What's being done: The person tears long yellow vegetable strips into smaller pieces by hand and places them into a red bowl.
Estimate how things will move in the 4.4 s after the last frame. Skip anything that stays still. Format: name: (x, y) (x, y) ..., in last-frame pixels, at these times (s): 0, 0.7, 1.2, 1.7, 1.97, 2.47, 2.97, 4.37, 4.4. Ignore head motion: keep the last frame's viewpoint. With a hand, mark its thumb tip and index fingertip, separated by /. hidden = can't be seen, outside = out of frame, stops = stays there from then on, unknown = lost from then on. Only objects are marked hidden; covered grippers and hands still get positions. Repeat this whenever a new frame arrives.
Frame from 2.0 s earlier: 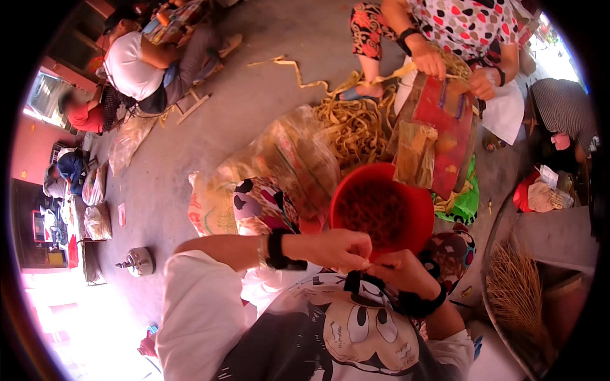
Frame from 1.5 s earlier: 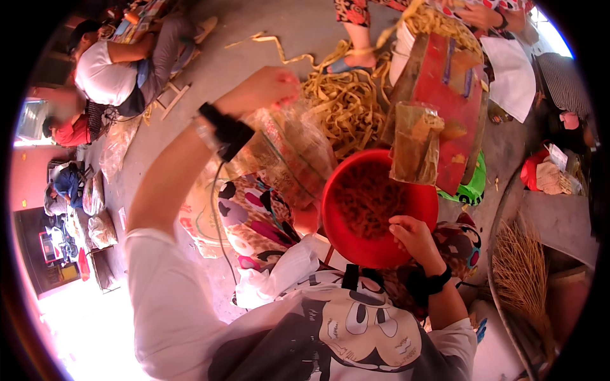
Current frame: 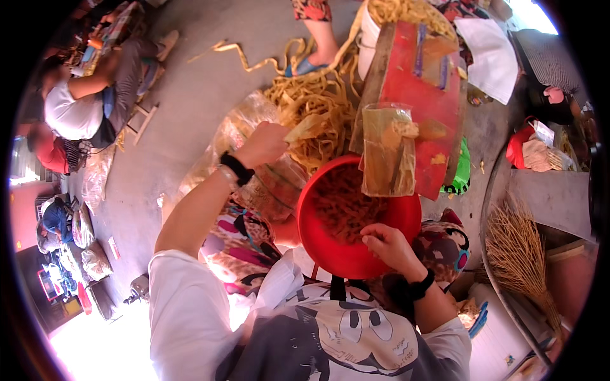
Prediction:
bunch of long yellow vegetable strips: (303, 130) (133, 11) (365, 373) outside outside (326, 131) (303, 166) (375, 300) (375, 300)
right hand: (375, 252)/(373, 248) (384, 219)/(376, 215) (391, 278)/(415, 207) outside unknown

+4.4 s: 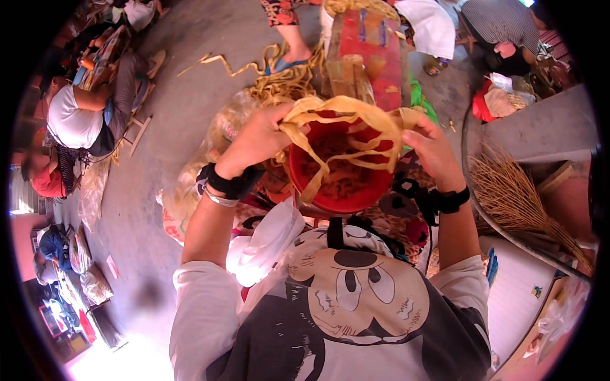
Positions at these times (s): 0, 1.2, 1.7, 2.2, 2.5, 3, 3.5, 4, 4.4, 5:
bunch of long yellow vegetable strips: (343, 110) (366, 148) (296, 183) (264, 145) stops
long yellow vegetable strip: hidden hidden hidden (324, 187) (309, 114) (385, 120) (360, 141) (385, 186) (370, 153) (344, 157)
left hand: (314, 143)/(318, 125) (336, 174)/(332, 172) (332, 208)/(324, 193) (326, 202)/(331, 197) (292, 123)/(316, 102) (359, 137)/(372, 119) (367, 143)/(376, 130) (356, 233)/(359, 226) (359, 157)/(365, 136) (334, 161)/(348, 141)
right hand: (413, 143)/(405, 130) (526, 145)/(514, 111) (384, 180)/(383, 173) (382, 182)/(380, 176) (375, 167)/(372, 148) (418, 137)/(413, 122) (390, 149)/(374, 167) (437, 123)/(416, 118) (400, 178)/(375, 181) (371, 173)/(369, 183)

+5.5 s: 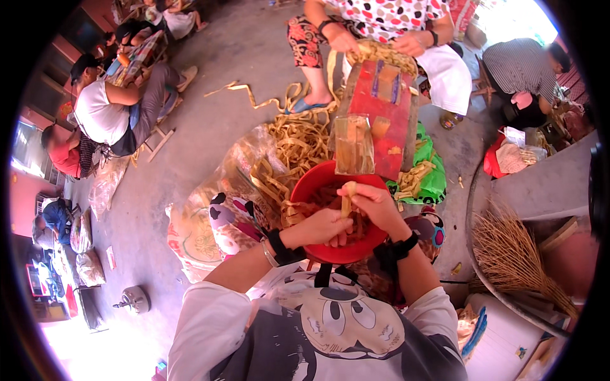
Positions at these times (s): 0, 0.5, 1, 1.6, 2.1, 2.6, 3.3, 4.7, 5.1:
long yellow vegetable strip: (347, 200) (354, 193) (346, 198) (353, 200) (369, 210) (361, 209) (353, 198) (351, 186) (361, 188)
left hand: (359, 229)/(355, 240) (357, 210)/(361, 207) (352, 213)/(354, 209) (355, 211)/(350, 212) (367, 231)/(361, 233) (362, 214)/(362, 215) (349, 212)/(347, 208) (333, 206)/(335, 202) (354, 203)/(356, 202)
right hand: (366, 209)/(357, 202) (366, 207)/(359, 202) (360, 214)/(355, 206) (372, 203)/(365, 205) (389, 188)/(389, 193) (376, 194)/(378, 196) (377, 203)/(378, 203) (377, 208)/(366, 207) (362, 209)/(358, 204)

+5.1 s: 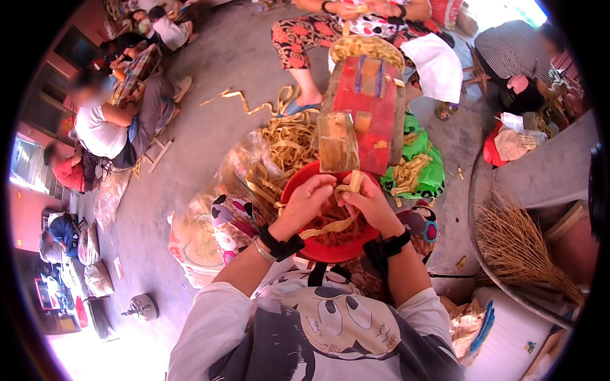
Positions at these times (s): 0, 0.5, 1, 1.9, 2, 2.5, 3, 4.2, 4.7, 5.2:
long yellow vegetable strip: (351, 186) (343, 200) (344, 191) (338, 195) (337, 197) (336, 208) (347, 166) (335, 178) (342, 188) (341, 199)
left hand: (343, 201)/(346, 200) (347, 214)/(352, 207) (345, 205)/(341, 203) (332, 206)/(331, 211) (332, 200)/(333, 205) (335, 218)/(335, 216) (341, 177)/(339, 173) (307, 185)/(311, 175) (343, 197)/(350, 195) (344, 212)/(347, 204)
right hand: (353, 206)/(349, 203) (356, 208)/(349, 205) (357, 207)/(348, 203) (361, 207)/(358, 215) (360, 208)/(358, 216) (356, 219)/(354, 224) (365, 179)/(363, 179) (363, 209)/(352, 205) (352, 203)/(347, 197) (352, 206)/(348, 202)

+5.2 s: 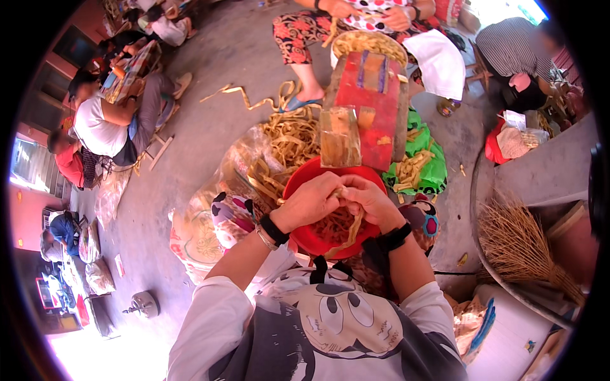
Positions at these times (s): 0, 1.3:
long yellow vegetable strip: (343, 195) (360, 198)
right hand: (355, 202)/(350, 198) (394, 206)/(391, 210)

